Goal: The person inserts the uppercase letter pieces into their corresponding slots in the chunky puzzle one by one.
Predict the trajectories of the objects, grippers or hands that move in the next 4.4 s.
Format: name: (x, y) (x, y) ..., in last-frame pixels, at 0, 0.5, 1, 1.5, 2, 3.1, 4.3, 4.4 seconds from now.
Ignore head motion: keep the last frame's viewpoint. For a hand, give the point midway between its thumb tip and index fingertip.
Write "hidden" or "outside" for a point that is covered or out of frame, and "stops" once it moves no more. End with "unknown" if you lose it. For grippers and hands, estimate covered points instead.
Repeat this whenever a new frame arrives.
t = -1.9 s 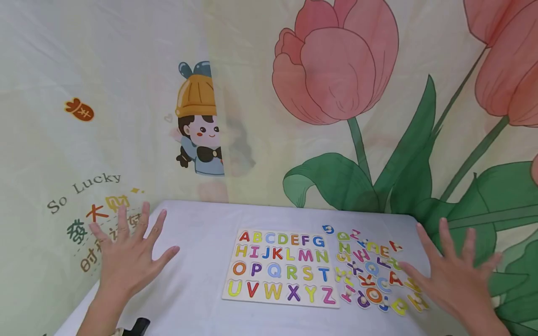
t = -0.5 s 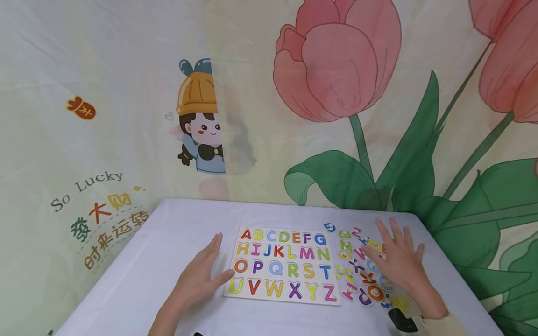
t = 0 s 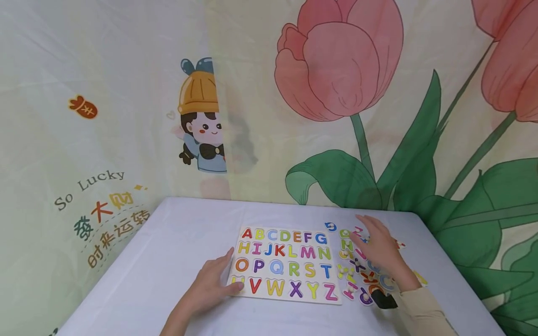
left hand: (236, 267) (238, 277) stops
right hand: (353, 226) (336, 223) (330, 224) (330, 227) (330, 226) (331, 224) (328, 226) (326, 227)

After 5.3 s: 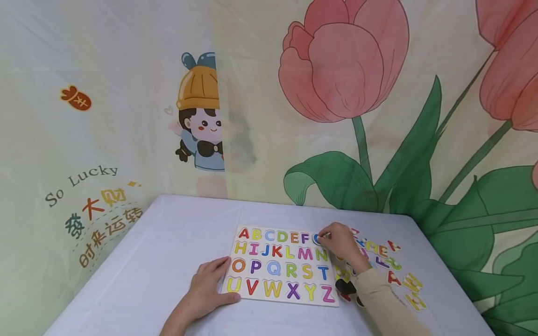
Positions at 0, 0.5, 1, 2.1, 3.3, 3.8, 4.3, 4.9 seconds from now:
right hand: (317, 239) (316, 238) (315, 240) (339, 230) (340, 234) (336, 232) stops

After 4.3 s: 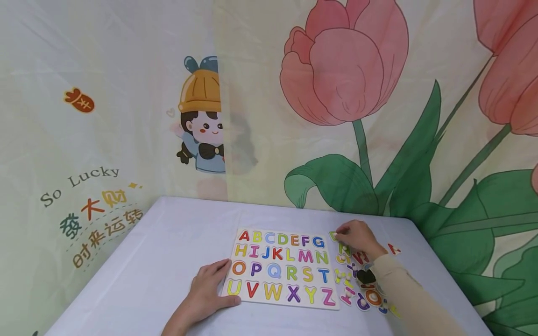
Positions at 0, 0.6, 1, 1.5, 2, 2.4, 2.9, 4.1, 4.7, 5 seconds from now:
green letter D piece: (335, 235) (335, 236) (334, 234) (313, 232) (287, 239) (283, 238) stops
right hand: (335, 236) (335, 236) (333, 234) (311, 233) (287, 238) (281, 238) (280, 239) (351, 234) (353, 239) (353, 239)

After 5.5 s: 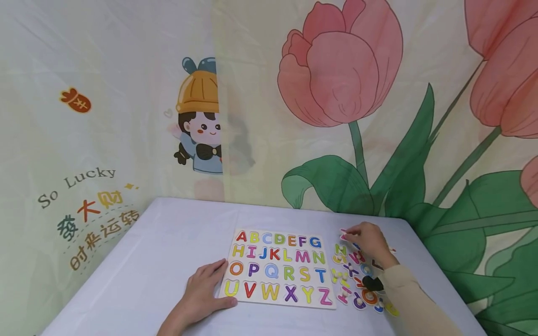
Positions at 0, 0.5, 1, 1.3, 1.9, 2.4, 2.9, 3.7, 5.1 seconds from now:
pink letter Z piece: (345, 234) (338, 251) (335, 277) (330, 288) (326, 295) stops
right hand: (344, 237) (337, 255) (333, 282) (329, 291) (324, 298) (322, 298) (322, 298) (342, 285) (364, 268)

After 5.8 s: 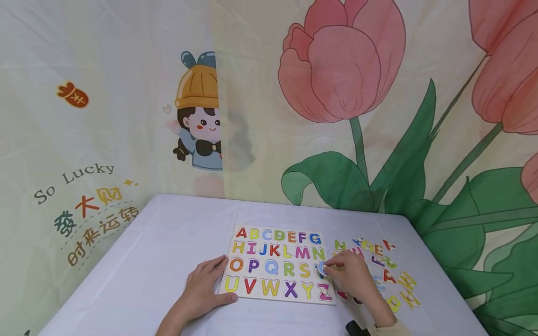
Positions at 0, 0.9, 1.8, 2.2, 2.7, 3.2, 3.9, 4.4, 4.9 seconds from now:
light blue letter Q piece: (323, 269) (304, 273) (278, 268) (272, 266) stops
right hand: (322, 269) (301, 275) (276, 268) (270, 268) (269, 267) (267, 266) (273, 265) (328, 246) (339, 245)

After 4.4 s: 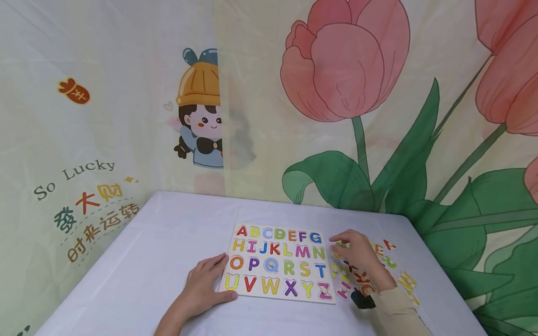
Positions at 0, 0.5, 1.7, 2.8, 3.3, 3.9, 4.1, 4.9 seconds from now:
green letter N piece: (340, 245) (341, 244) (335, 242) (333, 241) (327, 242) (319, 251) stops
right hand: (329, 246) (339, 244) (334, 243) (333, 242) (327, 243) (322, 253) (321, 253) (317, 253)

